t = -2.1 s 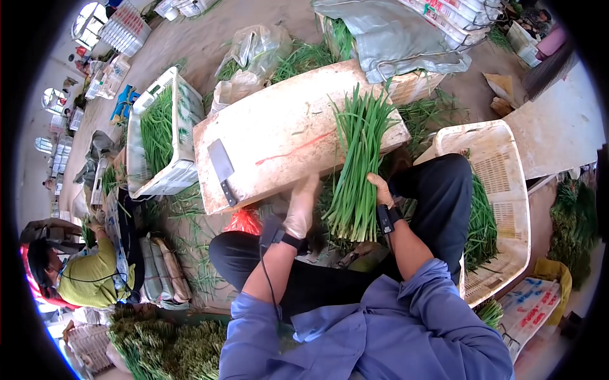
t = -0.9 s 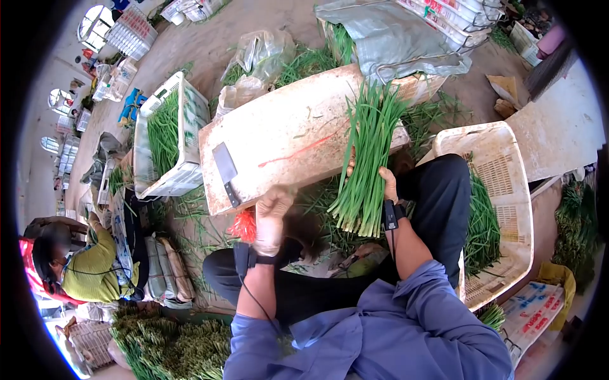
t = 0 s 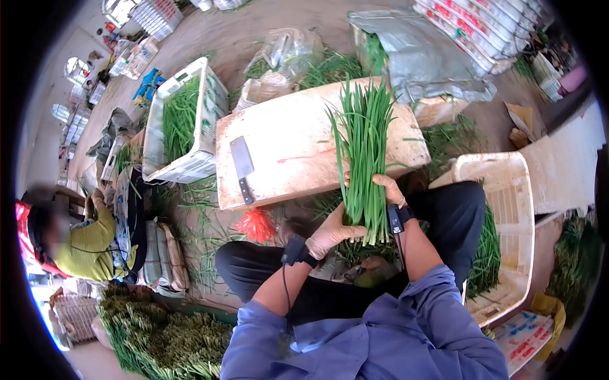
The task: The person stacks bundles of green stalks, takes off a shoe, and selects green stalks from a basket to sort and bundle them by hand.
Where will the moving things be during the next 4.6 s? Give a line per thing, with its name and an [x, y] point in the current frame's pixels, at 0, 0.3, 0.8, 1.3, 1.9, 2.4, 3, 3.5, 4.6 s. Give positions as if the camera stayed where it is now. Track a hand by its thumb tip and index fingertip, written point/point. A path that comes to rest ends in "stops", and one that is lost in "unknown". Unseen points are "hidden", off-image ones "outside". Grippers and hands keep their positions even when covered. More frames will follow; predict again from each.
large bunch of green chives: [365, 163] [325, 133] [310, 145] [304, 144] [304, 145] [297, 147] [303, 141] [306, 136] [307, 136]
left hand: [367, 230]/[364, 200] [344, 195]/[331, 171] [308, 172]/[313, 173] [313, 173]/[314, 170] [315, 177]/[315, 172] [309, 171]/[313, 172] [315, 173]/[312, 169] [311, 167]/[292, 170] [305, 165]/[288, 161]
right hand: [375, 178]/[351, 173] [331, 144]/[314, 144] [336, 146]/[345, 131] [324, 181]/[330, 179] [331, 211]/[334, 203] [321, 192]/[323, 194] [323, 196]/[319, 186] [326, 168]/[323, 156] [329, 121]/[332, 116]

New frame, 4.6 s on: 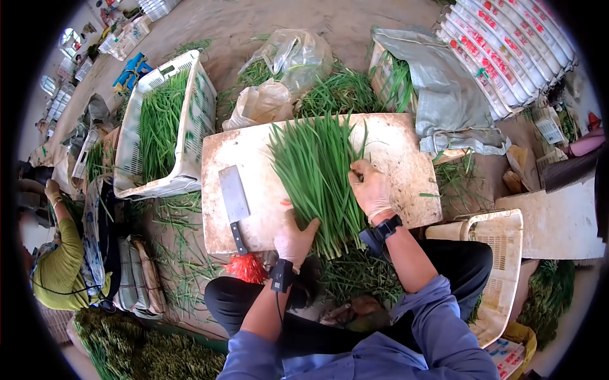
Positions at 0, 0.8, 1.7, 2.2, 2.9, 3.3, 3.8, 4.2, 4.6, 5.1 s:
large bunch of green chives: [322, 186] [318, 180] [309, 182] [317, 171] stops
left hand: [316, 220]/[294, 210] [318, 212]/[293, 202] [352, 229]/[350, 200] [354, 221]/[353, 196] stops
right hand: [352, 173]/[355, 167] [332, 148]/[333, 146] [346, 142]/[340, 139] [345, 144]/[342, 148] [353, 153]/[347, 142] [342, 158]/[344, 157] [369, 111]/[371, 101] [326, 149]/[328, 133] [334, 148]/[334, 146] [338, 152]/[340, 158]

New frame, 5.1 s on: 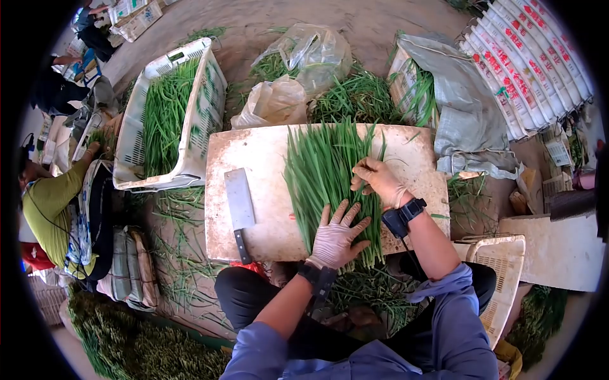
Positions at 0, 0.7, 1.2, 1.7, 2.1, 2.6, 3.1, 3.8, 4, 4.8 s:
large bunch of green chives: [334, 190] [334, 190] [334, 190] [340, 200] [354, 194] stops
left hand: [367, 243]/[369, 218] [367, 242]/[368, 218] [325, 214]/[312, 193] [328, 232]/[322, 221] [355, 236]/[346, 213] [366, 252]/[357, 219] [363, 257]/[359, 225] [318, 242]/[314, 232] [308, 239]/[306, 239] [314, 241]/[314, 243]
right hand: [357, 167]/[357, 173] [359, 184]/[356, 175] [381, 191]/[389, 176] [345, 233]/[363, 206] [364, 222]/[377, 205] [368, 222]/[377, 206] [377, 213]/[378, 200] [321, 204]/[329, 200] [328, 213]/[332, 207] [325, 238]/[337, 229]

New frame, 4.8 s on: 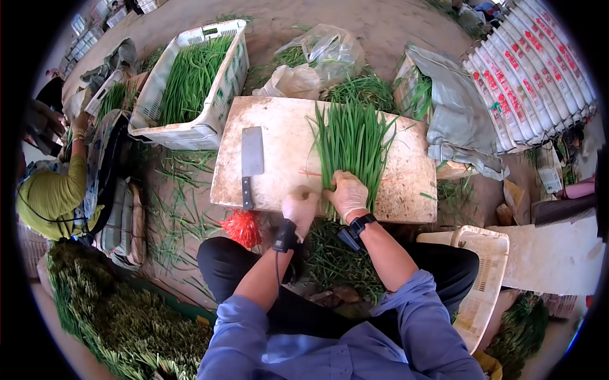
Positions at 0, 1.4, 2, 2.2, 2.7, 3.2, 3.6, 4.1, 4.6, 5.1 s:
left hand: [315, 192]/[315, 196] [328, 192]/[319, 176] [341, 175]/[329, 155] [347, 180]/[333, 153] [366, 191]/[366, 164] unknown
right hand: [325, 192]/[337, 184] [372, 190]/[378, 183] [351, 243]/[348, 239] [339, 240]/[337, 232] [390, 174]/[390, 171] [380, 146]/[382, 143] [428, 121]/[425, 123] [381, 260]/[373, 250] [364, 251]/[360, 240] [497, 280]/[496, 274]

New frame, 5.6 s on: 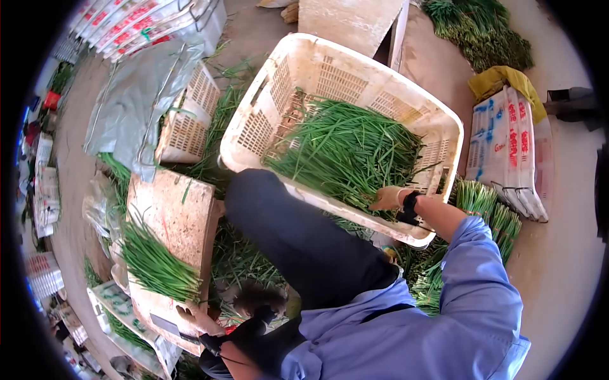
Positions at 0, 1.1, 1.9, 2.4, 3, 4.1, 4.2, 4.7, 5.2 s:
smaller bunch of green chives: hidden hidden hidden [342, 157] [337, 150] [311, 46] [233, 70] [184, 250] [177, 251]
left hand: [185, 302]/[177, 304] [193, 306]/[182, 307] [194, 307]/[185, 307] [195, 304]/[186, 304] [195, 307]/[187, 306] [198, 297]/[196, 286] [199, 296]/[199, 281] [200, 282]/[215, 262] [205, 279]/[212, 261]
right hand: [368, 208]/[386, 207] [338, 199]/[348, 173] [359, 172]/[349, 158] [367, 168]/[357, 140] [372, 160]/[358, 133] [355, 106]/[340, 99] [267, 130]/[255, 123] [203, 276]/[209, 255] [196, 291]/[216, 268]

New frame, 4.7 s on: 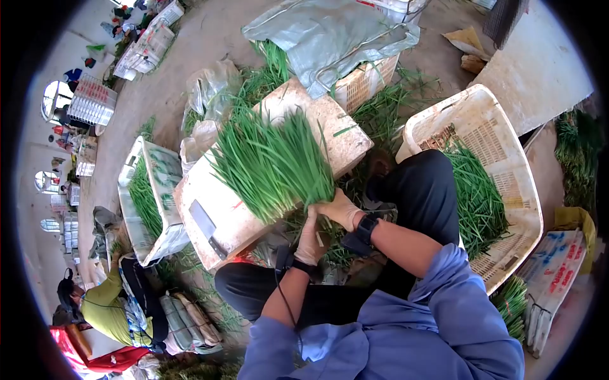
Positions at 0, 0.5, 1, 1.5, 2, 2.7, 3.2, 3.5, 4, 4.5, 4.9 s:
few loose chive stalks: hidden hidden hidden hidden [423, 171] [468, 167] [438, 165] [454, 163] [462, 167] [475, 107] [323, 150]
left hand: [306, 206]/[327, 202] [312, 208]/[326, 198] [318, 210]/[326, 204] [321, 216]/[324, 208] [318, 217]/[323, 209] [321, 214]/[327, 206] [318, 216]/[323, 207] [320, 215]/[326, 206] [319, 213]/[327, 207] [305, 207]/[321, 201] [293, 206]/[318, 203]
right hand: [310, 204]/[322, 193] [307, 211]/[329, 206] [458, 137]/[457, 135] [429, 155]/[427, 149] [428, 178]/[422, 176] [481, 176]/[480, 182] [436, 173]/[437, 171] [461, 169]/[463, 166] [467, 170]/[469, 169] [470, 102]/[469, 95] [330, 141]/[324, 135]

